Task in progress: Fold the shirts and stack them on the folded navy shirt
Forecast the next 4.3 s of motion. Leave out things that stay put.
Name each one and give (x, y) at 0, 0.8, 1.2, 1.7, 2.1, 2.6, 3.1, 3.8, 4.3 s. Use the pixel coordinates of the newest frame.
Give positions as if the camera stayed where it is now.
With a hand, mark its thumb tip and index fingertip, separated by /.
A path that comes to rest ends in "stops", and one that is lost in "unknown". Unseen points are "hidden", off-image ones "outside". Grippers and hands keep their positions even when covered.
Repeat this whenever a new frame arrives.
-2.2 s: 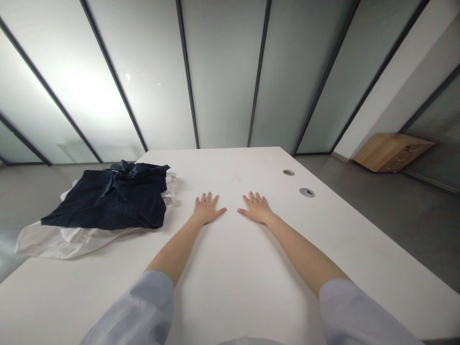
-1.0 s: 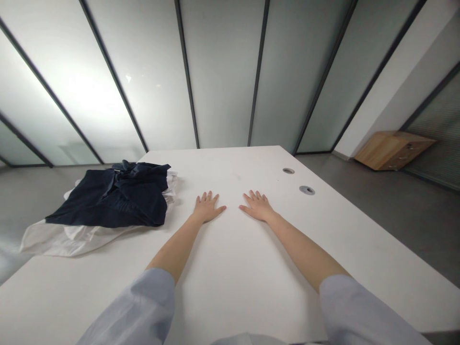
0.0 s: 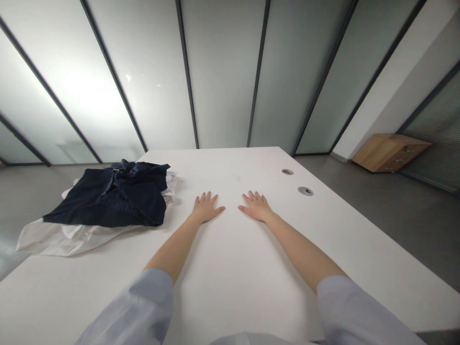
navy short-sleeved shirt: (119, 195) (119, 195) (119, 195) (119, 195) (119, 195) (119, 195) (119, 195) (118, 197) (189, 178)

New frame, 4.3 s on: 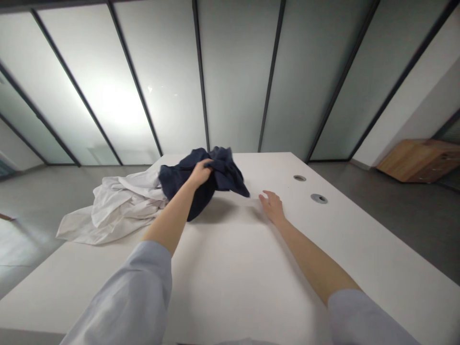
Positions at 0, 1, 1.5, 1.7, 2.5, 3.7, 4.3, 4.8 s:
navy short-sleeved shirt: (201, 180) (244, 201) (247, 222) (243, 218) (240, 203) (238, 207) (238, 214) (239, 223)
left hand: (214, 169)/(218, 165) (230, 197)/(222, 192) (241, 207)/(236, 195) (231, 196)/(225, 185) (226, 198)/(221, 190) (227, 203)/(218, 195) (228, 204)/(225, 196) (232, 208)/(223, 201)
right hand: (261, 196)/(261, 192) (264, 203)/(269, 208) (262, 218)/(257, 209) (256, 212)/(257, 202) (263, 202)/(270, 194) (258, 206)/(262, 198) (252, 203)/(254, 195) (249, 211)/(258, 205)

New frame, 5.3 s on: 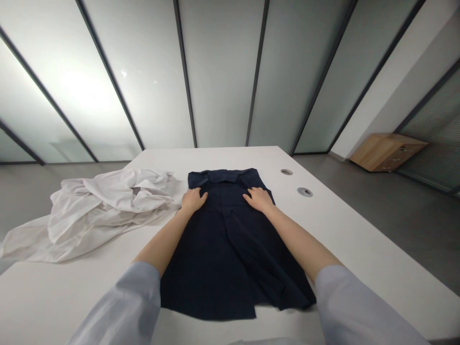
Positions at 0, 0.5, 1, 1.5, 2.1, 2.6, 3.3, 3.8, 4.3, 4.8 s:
navy short-sleeved shirt: (229, 230) (228, 231) (227, 227) (226, 218) (224, 202) (223, 199) (226, 211) (228, 226) (230, 236) (230, 242)
left hand: (206, 193)/(201, 190) (202, 186)/(200, 177) (209, 193)/(204, 188) (215, 196)/(206, 189) (226, 205)/(215, 198) (222, 199)/(213, 190) (221, 215)/(213, 205) (214, 196)/(209, 186) (215, 202)/(208, 193) (220, 185)/(213, 176)
right hand: (243, 195)/(246, 191) (260, 181)/(265, 172) (245, 194)/(247, 187) (239, 200)/(241, 201) (236, 195)/(237, 188) (238, 224)/(243, 222) (242, 207)/(245, 199) (244, 195)/(247, 187) (247, 201)/(251, 193) (239, 183)/(239, 179)

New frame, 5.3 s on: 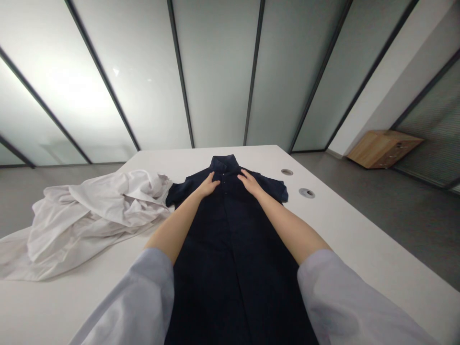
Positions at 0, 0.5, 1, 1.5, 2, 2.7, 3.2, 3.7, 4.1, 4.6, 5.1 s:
left hand: (219, 181)/(216, 174) (223, 196)/(216, 188) (221, 201)/(213, 193) (216, 203)/(212, 194) (216, 204)/(212, 195) (216, 204)/(212, 195) (216, 204)/(212, 195) (216, 204)/(212, 195) (216, 204)/(212, 195) (193, 193)/(189, 187) (182, 194)/(172, 189)
right hand: (238, 175)/(240, 169) (240, 195)/(244, 187) (243, 192)/(246, 185) (248, 198)/(247, 193) (258, 190)/(255, 187) (276, 188)/(281, 186) (268, 179)/(269, 171) (241, 200)/(246, 189) stops

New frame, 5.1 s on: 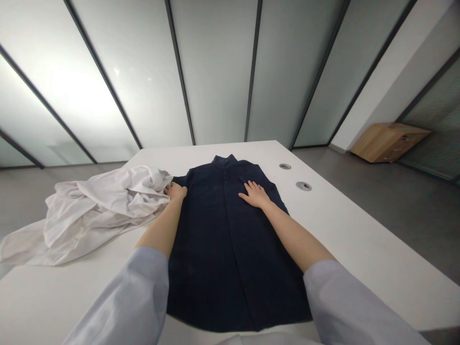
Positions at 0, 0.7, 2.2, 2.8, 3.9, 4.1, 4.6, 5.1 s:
navy short-sleeved shirt: (230, 232) (230, 232) (230, 241) (229, 244) (227, 241) (230, 249) (229, 250) (228, 242)
left hand: (182, 189)/(173, 185) (179, 176)/(177, 170) (210, 193)/(203, 190) (210, 192)/(207, 186) (204, 179)/(205, 175) (203, 190)/(204, 187) (217, 191)/(208, 183) (224, 192)/(214, 183)
right hand: (238, 193)/(244, 184) (238, 193)/(244, 183) (241, 192)/(248, 192) (243, 192)/(247, 184) (247, 177)/(244, 174) (251, 182)/(246, 183) (231, 193)/(239, 184) (230, 190)/(237, 180)

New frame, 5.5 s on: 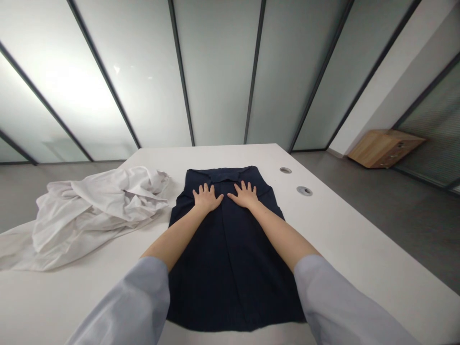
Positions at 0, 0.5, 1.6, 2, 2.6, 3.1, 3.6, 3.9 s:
navy short-sleeved shirt: (229, 238) (229, 219) (227, 207) (227, 207) (226, 201) (226, 200) (226, 196) (225, 193)
left hand: (222, 195)/(212, 185) (222, 192)/(212, 183) (215, 207)/(208, 197) (209, 207)/(205, 206) (213, 211)/(208, 198) (215, 207)/(211, 206) (218, 215)/(215, 205) (214, 209)/(213, 212)
right hand: (227, 193)/(235, 184) (228, 195)/(238, 185) (244, 206)/(247, 197) (247, 207)/(250, 204) (246, 208)/(246, 199) (242, 208)/(243, 208) (248, 211)/(243, 209) (239, 215)/(240, 208)

